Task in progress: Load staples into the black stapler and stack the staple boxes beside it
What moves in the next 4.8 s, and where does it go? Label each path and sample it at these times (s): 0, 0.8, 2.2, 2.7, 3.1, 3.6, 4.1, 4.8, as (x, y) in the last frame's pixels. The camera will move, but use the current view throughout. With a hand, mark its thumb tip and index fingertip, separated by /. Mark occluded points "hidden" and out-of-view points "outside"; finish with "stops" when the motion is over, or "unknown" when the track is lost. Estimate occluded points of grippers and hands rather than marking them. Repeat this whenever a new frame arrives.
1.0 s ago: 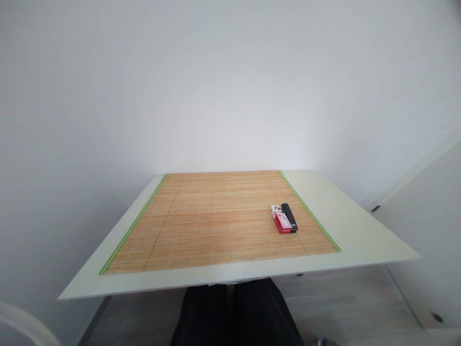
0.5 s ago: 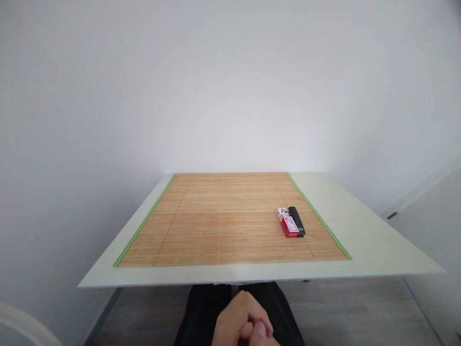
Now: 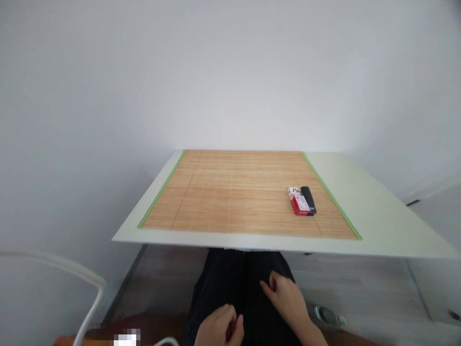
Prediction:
black stapler: (308, 200) (308, 200) (308, 200) (307, 195) (306, 196) (307, 196) (305, 195) (287, 197)
red staple box: (301, 205) (301, 205) (301, 205) (300, 203) (301, 204) (300, 203) (299, 202) (282, 206)
small white patterned box: (295, 192) (295, 192) (295, 192) (294, 192) (294, 192) (293, 192) (293, 191) (276, 193)
right hand: (268, 283)/(274, 292) (271, 291)/(275, 301) (294, 204)/(313, 191) (294, 204)/(316, 192) (293, 204)/(317, 192) (292, 204)/(316, 192) (292, 204)/(315, 192) (278, 209)/(296, 192)

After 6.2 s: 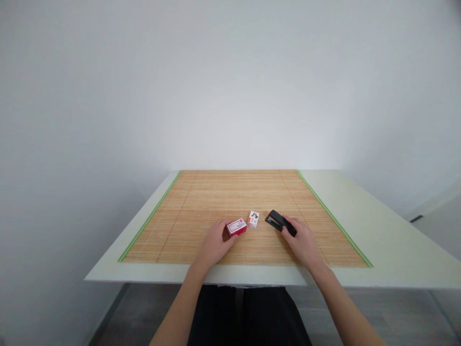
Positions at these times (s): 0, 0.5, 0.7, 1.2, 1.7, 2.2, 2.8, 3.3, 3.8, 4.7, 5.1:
black stapler: (280, 223) (282, 222) (282, 222) (280, 224) (281, 225) (268, 225) (248, 221) (261, 221) stops
red staple box: (236, 226) (236, 224) (232, 219) (221, 210) (221, 211) (221, 211) (221, 211) (221, 211) (215, 214) (208, 230) (208, 230)
red staple box: (238, 231) (237, 229) (234, 223) (224, 214) stops
red staple box: hidden (239, 233) (238, 231) (238, 231) (242, 237) (246, 243) (247, 244) (247, 244) (247, 244) (249, 241) (252, 240)
small white patterned box: (254, 218) (254, 218) (254, 218) (254, 218) (252, 205) stops
left hand: (236, 235)/(235, 224) (236, 232)/(234, 225) (232, 226)/(230, 221) (234, 223)/(227, 214) (252, 212)/(248, 205) (250, 243)/(249, 233) (244, 241)/(246, 229) (241, 238)/(246, 226) (217, 218)/(214, 213) (246, 249)/(245, 238) (252, 250)/(251, 237)
right hand: (285, 228)/(282, 217) (267, 228)/(264, 216) (258, 231)/(256, 217) (283, 231)/(288, 217) (286, 233)/(287, 224) (272, 231)/(271, 222) (240, 224)/(239, 218) (289, 213)/(285, 212) (293, 220)/(289, 215) (267, 243)/(265, 245) (264, 238)/(269, 250)

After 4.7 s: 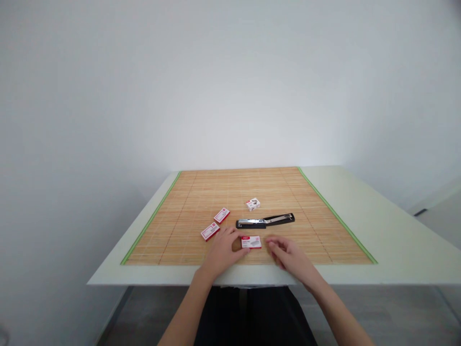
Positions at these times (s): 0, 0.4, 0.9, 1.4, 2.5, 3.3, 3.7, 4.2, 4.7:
left hand: (248, 250)/(247, 239) (254, 251)/(252, 237) (246, 244)/(243, 236) (243, 232)/(241, 224) (244, 247)/(242, 236) (247, 252)/(243, 243) stops
right hand: (269, 244)/(268, 245) (266, 239)/(271, 251) (262, 249)/(259, 235) (253, 225)/(251, 229) (249, 234)/(251, 238) (249, 245)/(248, 243) (249, 247)/(250, 244) (254, 250)/(251, 242) (269, 252)/(266, 243)

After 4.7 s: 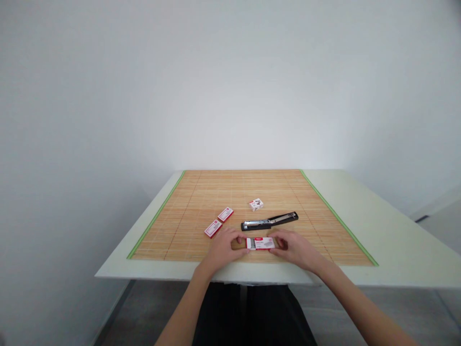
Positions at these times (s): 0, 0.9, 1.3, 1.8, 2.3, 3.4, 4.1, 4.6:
black stapler: (269, 222) (270, 221) (268, 223) (252, 225) (263, 226) (265, 225) stops
red staple box: (225, 214) (225, 214) (225, 214) (225, 214) (225, 214) (223, 214) (193, 216) (192, 215)
left hand: (249, 251)/(247, 241) (247, 233)/(245, 223) (248, 233)/(246, 229) (248, 234)/(246, 232) (244, 233)/(243, 223) (225, 218)/(220, 212) (196, 219)/(188, 213) (259, 206)/(255, 195)
right hand: (271, 249)/(269, 241) (303, 225)/(301, 216) (290, 212)/(286, 205) (249, 226)/(245, 222) (268, 229)/(263, 219) (270, 229)/(267, 219) stops

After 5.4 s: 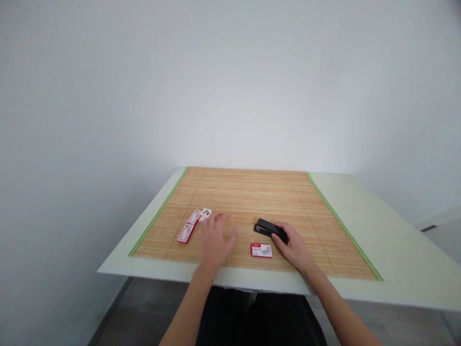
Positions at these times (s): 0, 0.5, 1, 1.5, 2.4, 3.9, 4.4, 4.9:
black stapler: (270, 230) (271, 230) (270, 230) (270, 231) (209, 225) stops
red staple box: (261, 250) (219, 236) (199, 232) (203, 227) (200, 230) stops
left hand: (234, 228)/(230, 216) (223, 238)/(220, 232) (206, 232)/(192, 217) (208, 225)/(202, 216) (193, 222)/(193, 218) (240, 231)/(244, 219) (257, 233)/(258, 219) (257, 233)/(256, 219)
right hand: (276, 235)/(274, 225) (276, 235)/(274, 225) (276, 235)/(274, 225) (274, 237)/(272, 228) (208, 242)/(211, 229) (259, 235)/(260, 218) stops

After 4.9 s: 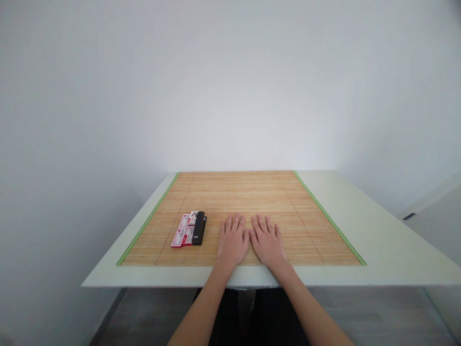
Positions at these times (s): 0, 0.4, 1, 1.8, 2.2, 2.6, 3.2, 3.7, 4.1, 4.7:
black stapler: (200, 228) (200, 228) (200, 228) (200, 228) (200, 228) (200, 228) (200, 228) (200, 228) (205, 220) (244, 219)
left hand: (248, 232)/(247, 218) (248, 232)/(246, 218) (248, 232)/(245, 219) (248, 233)/(245, 219) (248, 233)/(246, 219) (248, 233)/(246, 219) (248, 234)/(245, 220) (248, 239)/(248, 223) (245, 245)/(254, 234) (237, 236)/(239, 223)

